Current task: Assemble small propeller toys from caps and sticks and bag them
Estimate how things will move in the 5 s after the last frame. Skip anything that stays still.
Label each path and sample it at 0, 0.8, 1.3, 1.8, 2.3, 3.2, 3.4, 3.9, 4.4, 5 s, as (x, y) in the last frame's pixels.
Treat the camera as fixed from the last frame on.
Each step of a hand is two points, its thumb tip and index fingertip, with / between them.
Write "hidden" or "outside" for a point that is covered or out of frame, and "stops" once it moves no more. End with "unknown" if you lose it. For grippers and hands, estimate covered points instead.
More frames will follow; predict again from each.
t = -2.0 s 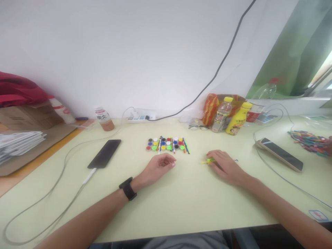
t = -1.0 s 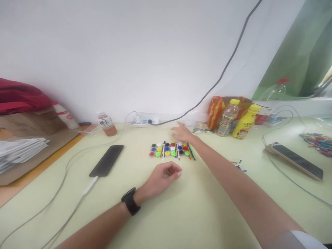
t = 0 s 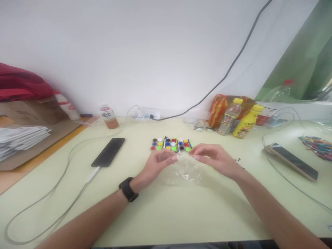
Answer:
clear plastic bag: (183, 170) (185, 181) (189, 180) (180, 166) (187, 182) (190, 165) (191, 171) (185, 169) (188, 173) (187, 166)
left hand: (177, 158)/(177, 155) (172, 152)/(176, 156) (175, 157)/(175, 163) (166, 149)/(166, 155) (174, 154)/(176, 160) (183, 175)/(176, 143) (191, 202)/(187, 154) (183, 187)/(183, 153) (180, 188)/(194, 172) (181, 185)/(184, 152)
right hand: (197, 157)/(195, 160) (196, 162)/(191, 157) (197, 151)/(200, 158) (194, 166)/(191, 153) (194, 168)/(190, 165) (205, 157)/(198, 144) (199, 163)/(192, 149) (199, 155)/(199, 149) (204, 182)/(198, 176) (223, 151)/(223, 153)

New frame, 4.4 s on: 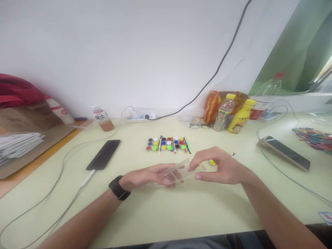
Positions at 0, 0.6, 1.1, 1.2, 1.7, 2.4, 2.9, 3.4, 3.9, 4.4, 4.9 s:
clear plastic bag: (181, 171) (181, 163) stops
red propeller toy: (222, 155) (222, 155) (217, 154) (217, 154) (211, 140) (183, 157) (167, 169) stops
green propeller toy: hidden (215, 158) (215, 158) (215, 158) (215, 158) (215, 158) (215, 158) (215, 158) (215, 159) (210, 138) (185, 156)
left hand: (172, 185)/(188, 169) (175, 183)/(178, 150) (176, 186)/(179, 152) (176, 186)/(179, 152) (177, 187)/(179, 152) stops
right hand: (196, 178)/(190, 172) (217, 147)/(218, 149) (224, 154)/(225, 156) (224, 155)/(224, 157) (218, 140)/(219, 142) (194, 153)/(193, 154) (198, 147)/(198, 151) (222, 155)/(219, 157) (219, 159)/(222, 161) (216, 141)/(214, 144) (194, 154)/(190, 155)

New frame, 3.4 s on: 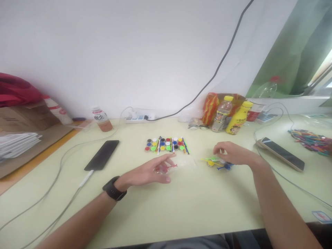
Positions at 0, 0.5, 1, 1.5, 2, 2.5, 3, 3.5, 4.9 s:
clear plastic bag: (177, 166) (178, 167) (178, 166) (179, 166) (177, 168) (176, 168) (177, 165) (178, 161) (175, 157)
green propeller toy: (213, 160) (213, 160) (208, 140) (183, 157) (175, 164) (175, 166) (168, 161) stops
yellow propeller toy: (210, 164) (210, 164) (210, 164) (210, 164) (210, 164) (210, 164) (210, 164) (208, 163) (178, 159)
left hand: (172, 181)/(177, 156) (172, 183)/(177, 156) (172, 183)/(177, 155) (173, 182)/(178, 156) (176, 185)/(181, 158) (172, 165)/(179, 156) (177, 166)/(177, 167) (176, 167)/(176, 167) (177, 167)/(177, 156)
right hand: (219, 156)/(217, 158) (217, 160)/(220, 162) (214, 142)/(212, 145) (192, 155)/(189, 156) (182, 161)/(185, 163) (192, 162)/(191, 162) (205, 148)/(206, 150) (217, 164)/(217, 165) (187, 129)/(189, 132)

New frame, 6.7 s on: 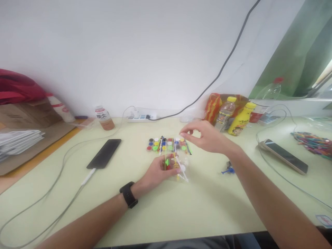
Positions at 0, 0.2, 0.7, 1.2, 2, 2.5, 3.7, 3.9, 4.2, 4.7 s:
black propeller toy: (229, 165) (229, 165) (230, 162) (202, 131) (184, 148) (185, 168) stops
blue propeller toy: (230, 170) (230, 170) (230, 170) (230, 170) (230, 170) (230, 170) (179, 146) (180, 155) (178, 158) (177, 164)
left hand: (182, 170)/(180, 158) (178, 163)/(178, 156) (182, 170)/(179, 157) (183, 172)/(180, 159) (184, 175)/(181, 159) (183, 173)/(182, 158) (184, 175)/(182, 161) (184, 174)/(183, 165) (183, 174)/(179, 170) (183, 174)/(182, 161)
right hand: (184, 135)/(182, 139) (204, 133)/(203, 136) (237, 161)/(237, 162) (213, 128)/(212, 127) (190, 140)/(185, 138) (199, 137)/(200, 140) (182, 138)/(181, 141) (182, 144)/(182, 148) (179, 146)/(182, 153) (189, 138)/(184, 130)

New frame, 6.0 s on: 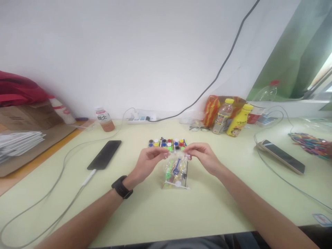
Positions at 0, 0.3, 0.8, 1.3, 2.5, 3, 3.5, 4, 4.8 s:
green propeller toy: (168, 176) (167, 175) (167, 177) (169, 179) (170, 179) (171, 175) (170, 173) (169, 171) (169, 167)
white propeller toy: (178, 184) (177, 184) (178, 186) (179, 189) (181, 188) (181, 183) (179, 181) (179, 180) (177, 176)
black propeller toy: (185, 176) (184, 176) (185, 178) (186, 180) (187, 178) (187, 174) (185, 173) (185, 171) (184, 167)
blue propeller toy: (176, 172) (175, 172) (176, 173) (177, 175) (178, 174) (178, 170) (177, 169) (176, 167) (174, 164)
right hand: (187, 151)/(184, 153) (186, 152)/(184, 155) (182, 155)/(180, 153) (181, 156)/(182, 158) (183, 156)/(183, 155) (188, 153)/(184, 154) stops

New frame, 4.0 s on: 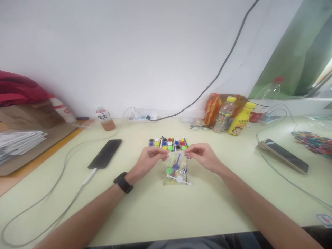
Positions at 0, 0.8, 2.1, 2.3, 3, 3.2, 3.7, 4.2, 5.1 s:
clear plastic bag: (176, 169) (176, 166) (190, 180) (216, 164) (228, 140) (229, 142) stops
green propeller toy: (170, 171) (169, 167) (183, 179) (208, 163) hidden hidden hidden hidden hidden
white propeller toy: (179, 179) (178, 175) (193, 189) hidden hidden hidden hidden hidden hidden
black propeller toy: (185, 170) (184, 167) (201, 183) (225, 166) hidden hidden hidden hidden hidden
blue propeller toy: (176, 167) (175, 164) (190, 178) (214, 161) hidden hidden hidden hidden hidden
bunch of colored caps and sticks: (181, 143) (181, 143) (181, 143) (181, 143) (181, 143) (181, 143) (178, 140) (179, 139) (179, 172)
left hand: (167, 154)/(169, 154) (168, 154)/(168, 156) (173, 165)/(168, 169) (172, 160)/(167, 166) (179, 176)/(174, 181) (178, 175)/(172, 180) (175, 173)/(171, 178) (177, 173)/(173, 178) (174, 160)/(173, 165)
right hand: (186, 154)/(185, 154) (186, 153)/(185, 154) (200, 166)/(209, 175) (227, 157)/(228, 161) (221, 147)/(223, 151) (202, 147)/(199, 144) (176, 146)/(172, 140) (179, 144)/(175, 143) (181, 177)/(178, 175)

